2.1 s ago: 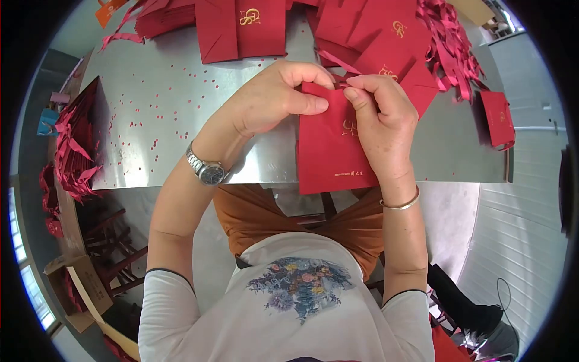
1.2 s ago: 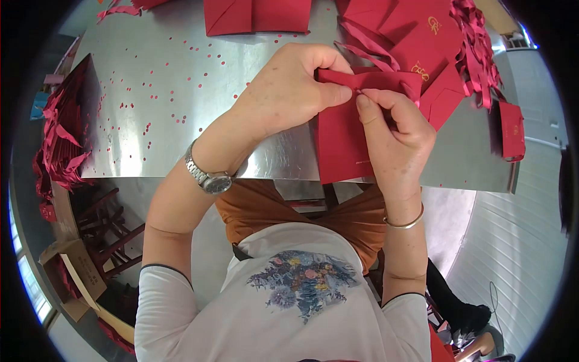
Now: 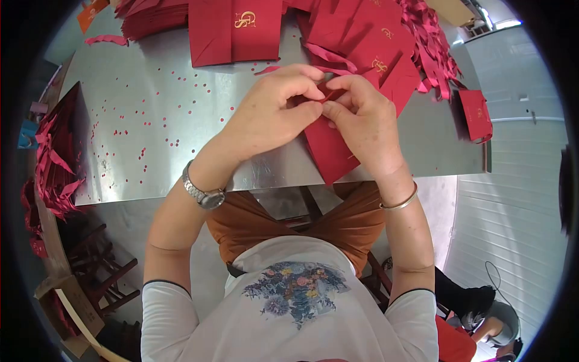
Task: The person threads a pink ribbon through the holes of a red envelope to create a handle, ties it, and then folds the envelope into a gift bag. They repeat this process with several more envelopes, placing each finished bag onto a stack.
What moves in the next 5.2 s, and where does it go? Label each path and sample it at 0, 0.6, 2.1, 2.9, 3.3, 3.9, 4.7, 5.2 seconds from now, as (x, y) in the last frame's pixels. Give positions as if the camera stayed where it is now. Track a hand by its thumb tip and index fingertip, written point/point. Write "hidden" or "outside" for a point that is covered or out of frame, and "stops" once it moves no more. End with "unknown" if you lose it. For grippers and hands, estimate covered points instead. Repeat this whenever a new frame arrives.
red paper gift bag with gold logo: (337, 140) (338, 141) (323, 121) (301, 118) (291, 108) (286, 113) (280, 124) (285, 122)
pink satin ribbon: (331, 122) (371, 99) (328, 127) (316, 110) (299, 104) (290, 122) (284, 129) (300, 120)
left hand: (313, 106)/(314, 98) (309, 107)/(312, 103) (269, 105)/(272, 103) (234, 111)/(237, 106) (226, 127)/(232, 119) (254, 75)/(255, 72) (257, 84)/(255, 84) (229, 85)/(230, 85)
right hand: (324, 105)/(335, 94) (313, 118)/(327, 104) (342, 128)/(344, 135) (331, 108)/(335, 109) (315, 99)/(317, 96) (281, 77)/(291, 83) (285, 91)/(291, 93) (317, 74)/(307, 77)

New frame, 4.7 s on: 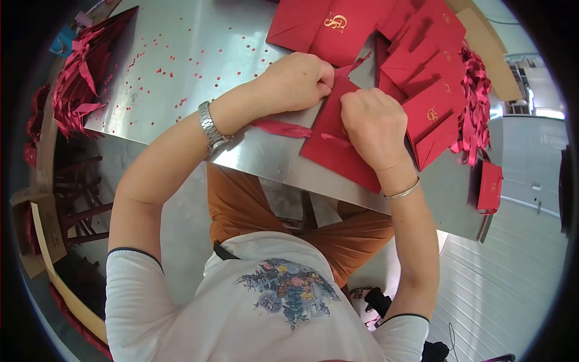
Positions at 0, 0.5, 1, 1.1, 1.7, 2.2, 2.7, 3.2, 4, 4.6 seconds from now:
red paper gift bag with gold logo: (344, 136) (344, 134) (344, 134) (344, 134) (344, 133) (354, 130) (425, 137) (489, 190) stops
pink satin ribbon: (329, 138) (347, 136) (347, 133) (328, 124) (333, 113) (347, 111) (451, 107) (502, 198) (501, 191) (501, 191)
red paper gift bag with gold logo: (432, 121) (432, 121) (432, 121) (432, 121) (432, 121) (432, 121) (432, 121) (432, 121) (426, 132) (388, 148)
left hand: (325, 86)/(322, 85) (298, 75)/(298, 76) (286, 131)/(283, 127) (262, 106)/(265, 104) (251, 104)/(258, 90) (323, 135)/(312, 132) (351, 124)/(354, 95) (352, 142)/(354, 136) (392, 132)/(392, 108) (377, 122)/(380, 102)
right hand: (351, 105)/(355, 110) (383, 103)/(372, 101) (380, 103)/(370, 102) (379, 103)/(370, 102) (372, 105)/(367, 103) (395, 113)/(392, 106) (473, 169)/(470, 160) (487, 206)/(487, 209) (444, 146)/(458, 144) (463, 150)/(466, 148)

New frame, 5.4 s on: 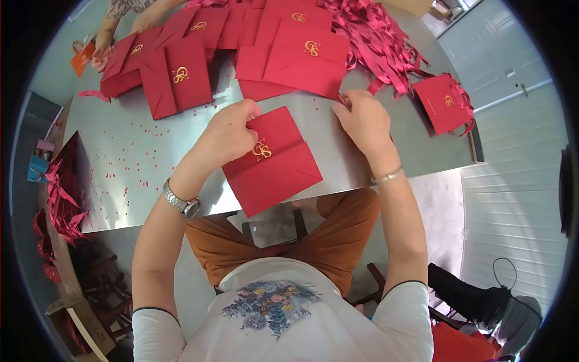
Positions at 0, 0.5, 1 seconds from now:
red paper gift bag with gold logo: (270, 161) (263, 167) (257, 169)
pink satin ribbon: (345, 100) (334, 147) (327, 134)
left hand: (253, 131)/(254, 115) (256, 131)/(257, 124) (247, 135)/(254, 129)
right hand: (344, 103)/(349, 100) (331, 126)/(327, 121) (266, 136)/(271, 134)

